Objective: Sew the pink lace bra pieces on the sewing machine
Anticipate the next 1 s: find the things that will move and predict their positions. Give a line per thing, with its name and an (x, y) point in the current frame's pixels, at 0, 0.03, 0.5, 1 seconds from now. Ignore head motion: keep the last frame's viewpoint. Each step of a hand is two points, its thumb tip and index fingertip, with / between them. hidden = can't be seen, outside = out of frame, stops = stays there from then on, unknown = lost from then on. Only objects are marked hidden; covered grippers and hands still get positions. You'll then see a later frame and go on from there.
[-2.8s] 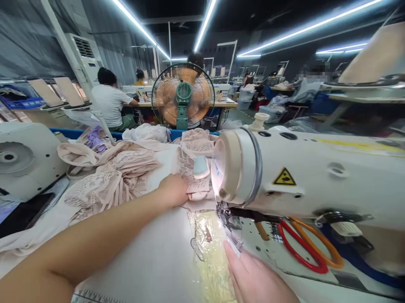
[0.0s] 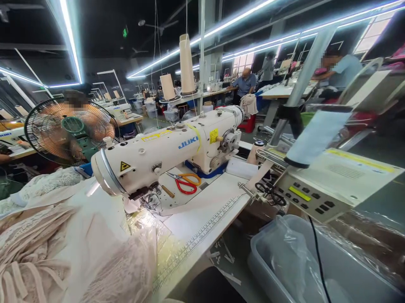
pink lace bra piece: hidden hidden (141, 286) (138, 299)

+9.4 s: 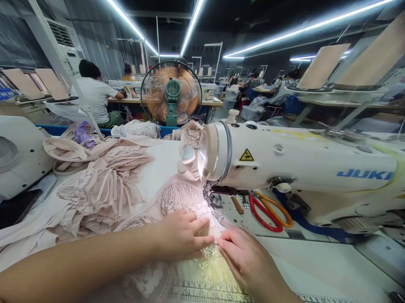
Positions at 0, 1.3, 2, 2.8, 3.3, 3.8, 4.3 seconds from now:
pink lace bra piece: (171, 223) (160, 220) (168, 215) (185, 231) (187, 232) (187, 231) (188, 226)
left hand: (204, 259)/(214, 240) (194, 197)/(201, 198) (194, 205)/(189, 206) (197, 209)/(194, 210) (199, 208)/(199, 209) (194, 212)/(197, 213) (195, 205)/(198, 207)
right hand: (223, 245)/(222, 256) (208, 230)/(208, 208) (216, 255)/(224, 221) (216, 245)/(208, 226) (215, 240)/(208, 221) (217, 236)/(209, 219) (216, 232)/(209, 213)

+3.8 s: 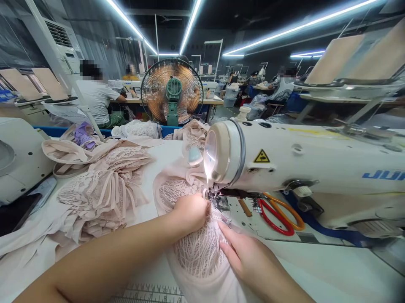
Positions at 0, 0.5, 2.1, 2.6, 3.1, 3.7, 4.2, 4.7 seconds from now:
pink lace bra piece: (193, 236) (194, 230) (193, 205) (195, 203) (197, 206) (197, 188) (193, 184) (193, 182)
left hand: (201, 215)/(203, 216) (201, 207)/(204, 209) (189, 228)/(195, 198) (199, 215)/(207, 213) (201, 202)/(206, 204) (212, 224)/(219, 215) (219, 281)/(227, 253) (209, 256)/(223, 248)
right hand: (226, 241)/(216, 222) (225, 236)/(215, 215) (222, 233)/(214, 215) (218, 231)/(215, 208) (221, 239)/(214, 218) unknown

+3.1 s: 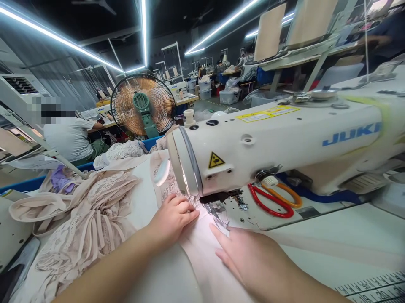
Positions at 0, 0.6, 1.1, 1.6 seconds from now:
pink lace bra piece: (190, 221) (183, 203) (180, 199) (180, 196)
left hand: (192, 216)/(199, 215) (207, 239)/(213, 224) outside/(230, 267) (213, 279)/(225, 263)

